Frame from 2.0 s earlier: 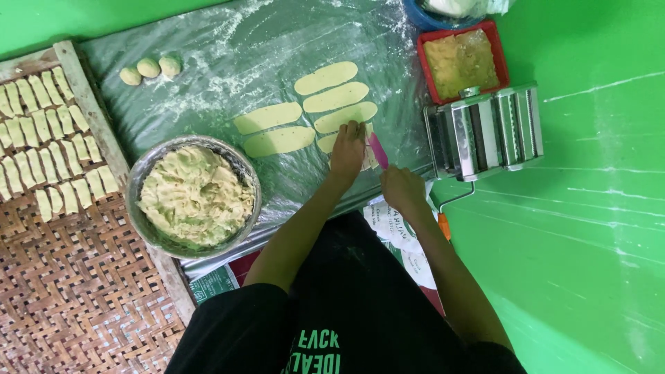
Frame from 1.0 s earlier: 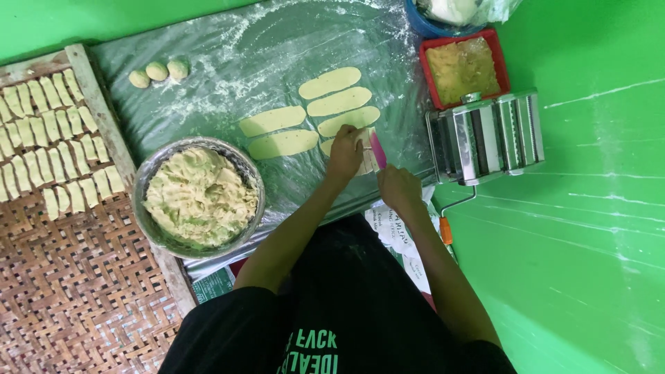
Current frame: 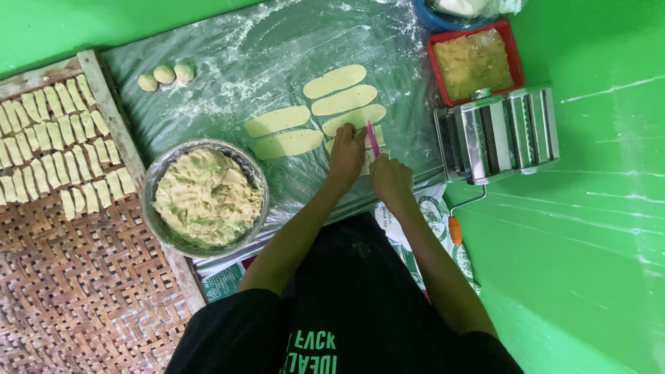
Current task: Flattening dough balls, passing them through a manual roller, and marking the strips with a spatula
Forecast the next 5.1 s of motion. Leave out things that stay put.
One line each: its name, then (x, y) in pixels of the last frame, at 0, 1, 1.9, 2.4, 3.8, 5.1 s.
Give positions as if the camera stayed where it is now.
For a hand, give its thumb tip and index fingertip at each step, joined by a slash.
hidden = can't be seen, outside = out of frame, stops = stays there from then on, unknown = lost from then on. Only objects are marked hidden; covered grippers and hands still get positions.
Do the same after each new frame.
pink plastic spatula: (374, 146) (377, 156) (377, 162) (376, 153) (363, 150) (371, 163)
right hand: (374, 166)/(380, 177) (377, 172)/(383, 185) (380, 180)/(386, 192) (378, 168)/(384, 181) (362, 170)/(370, 179) (373, 180)/(382, 191)

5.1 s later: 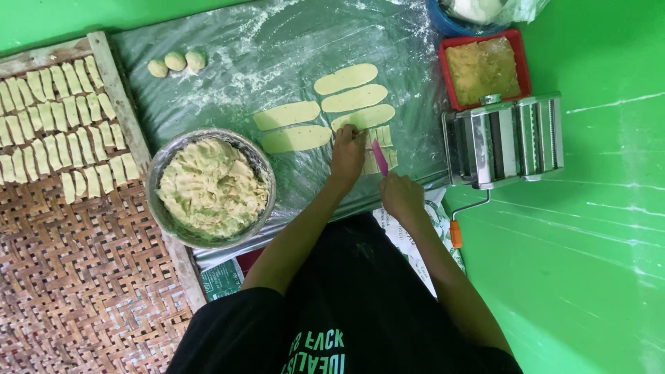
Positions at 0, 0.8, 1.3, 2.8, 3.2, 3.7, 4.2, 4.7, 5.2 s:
pink plastic spatula: (381, 164) (379, 146) (373, 145) (373, 154) (371, 160) (375, 163) (373, 152) (365, 149) (364, 149)
left hand: (366, 145)/(365, 135) (357, 138)/(361, 138) (356, 140)/(355, 140) (354, 143)/(357, 134) (352, 143)/(356, 135) (353, 145)/(357, 136) (347, 139)/(349, 136) (352, 141)/(354, 138) (352, 141)/(355, 136)
right hand: (383, 180)/(391, 192) (377, 158)/(382, 171) (373, 159)/(380, 173) (372, 169)/(376, 185) (371, 177)/(375, 191) (376, 189)/(380, 195) (372, 163)/(375, 179) (364, 165)/(369, 179) (366, 168)/(368, 183)

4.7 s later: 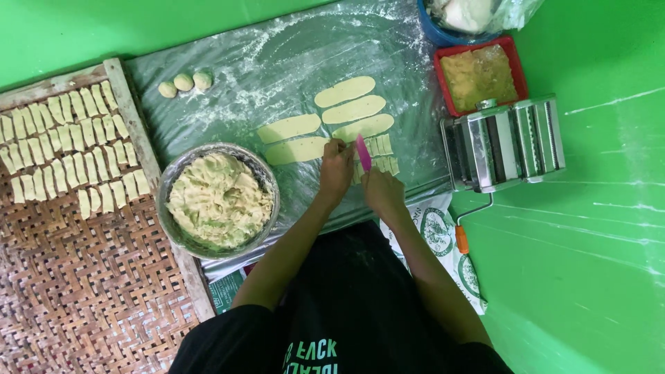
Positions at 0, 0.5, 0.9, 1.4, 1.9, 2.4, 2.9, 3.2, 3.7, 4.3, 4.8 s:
pink plastic spatula: (365, 159) (363, 159) (366, 164) (368, 169) (370, 169) (376, 169) (361, 158) (360, 157) (358, 159) (359, 166) (360, 170)
left hand: (352, 151)/(355, 148) (352, 151)/(355, 146) (351, 150)/(354, 146) (351, 152)/(354, 146) (350, 153)/(354, 148) (343, 147)/(348, 143) (347, 154)/(350, 149) (346, 153)/(349, 146) (346, 155)/(349, 151) (345, 153)/(346, 152) (342, 153)/(340, 147)
right hand: (364, 174)/(370, 187) (366, 177)/(369, 192) (368, 181)/(370, 199) (371, 187)/(376, 196) (372, 185)/(377, 199) (372, 186)/(379, 201) (361, 170)/(368, 186) (360, 171)/(368, 186) (358, 174)/(363, 192) (364, 182)/(368, 198) (363, 187)/(368, 201)

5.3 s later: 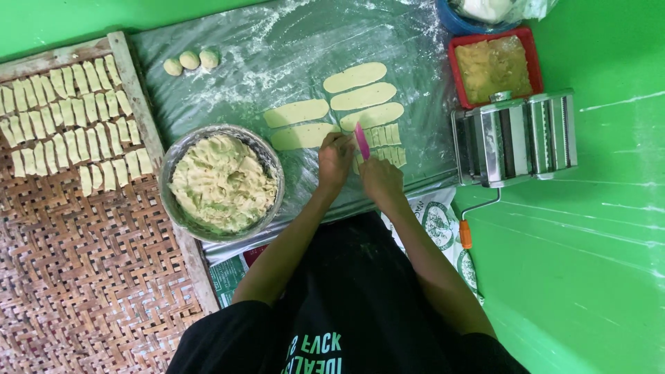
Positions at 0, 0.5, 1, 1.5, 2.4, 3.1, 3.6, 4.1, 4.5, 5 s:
pink plastic spatula: (364, 146) (362, 148) (363, 157) (367, 161) (369, 168) (410, 177) (353, 152) (353, 150) (356, 156) (360, 174)
left hand: (354, 147)/(352, 139) (352, 147)/(351, 142) (354, 148)/(353, 144) (353, 148)/(350, 146) (350, 150)/(347, 145) (352, 151)/(342, 141) (342, 147)/(343, 137) (345, 146)/(345, 143) (345, 145)/(344, 141) (337, 145)/(336, 140)
right hand: (362, 165)/(365, 182) (363, 160)/(369, 178) (366, 169)/(371, 185) (368, 177)/(376, 190) (369, 185)/(377, 199) (402, 187)/(402, 200) (354, 167)/(361, 179) (354, 167)/(359, 179) (355, 177)/(359, 188) (361, 191)/(365, 205)

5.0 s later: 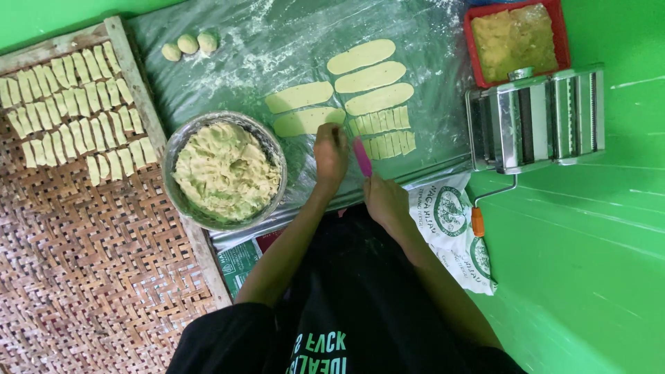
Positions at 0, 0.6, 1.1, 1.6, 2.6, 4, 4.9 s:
pink plastic spatula: (364, 162) (383, 167) (382, 165) (395, 169) (438, 164) (422, 107) (417, 106)
left hand: (340, 132)/(339, 127) (270, 186)/(266, 184) (279, 187)/(268, 190) (243, 183)/(247, 175) (349, 153)/(343, 158) (384, 120)/(385, 115) (406, 110)/(408, 92)
right hand: (364, 179)/(369, 194) (384, 178)/(384, 196) (379, 179)/(382, 193) (392, 183)/(393, 197) (440, 176)/(438, 187) (422, 125)/(423, 134) (415, 127)/(420, 131)

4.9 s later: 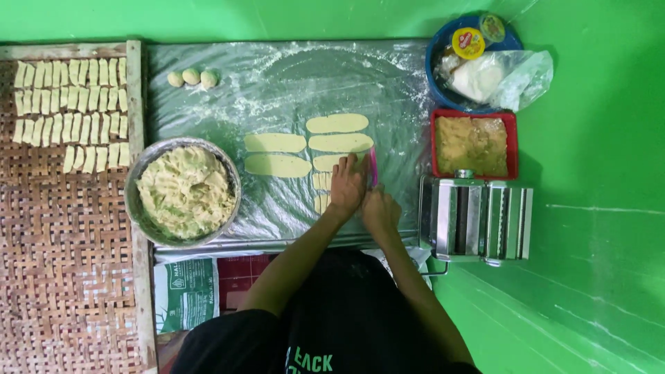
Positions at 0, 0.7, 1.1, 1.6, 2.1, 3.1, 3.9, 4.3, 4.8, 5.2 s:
pink plastic spatula: (374, 173) (387, 180) (411, 204) (417, 214) (372, 209) (321, 180) (311, 179) stops
left hand: (363, 175)/(368, 160) (368, 167)/(368, 159) (382, 167)/(383, 164) (384, 163)/(381, 151) (292, 223)/(297, 216) (197, 216)/(198, 208) (300, 167)/(303, 167) (299, 163)/(303, 168) (233, 190)/(235, 190) (207, 199)/(206, 199)
right hand: (369, 192)/(375, 197) (383, 194)/(381, 203) (405, 222)/(401, 226) (412, 230)/(406, 245) (372, 228)/(365, 238) (317, 195)/(322, 205) (307, 194)/(318, 201) (307, 199)/(315, 211) stops

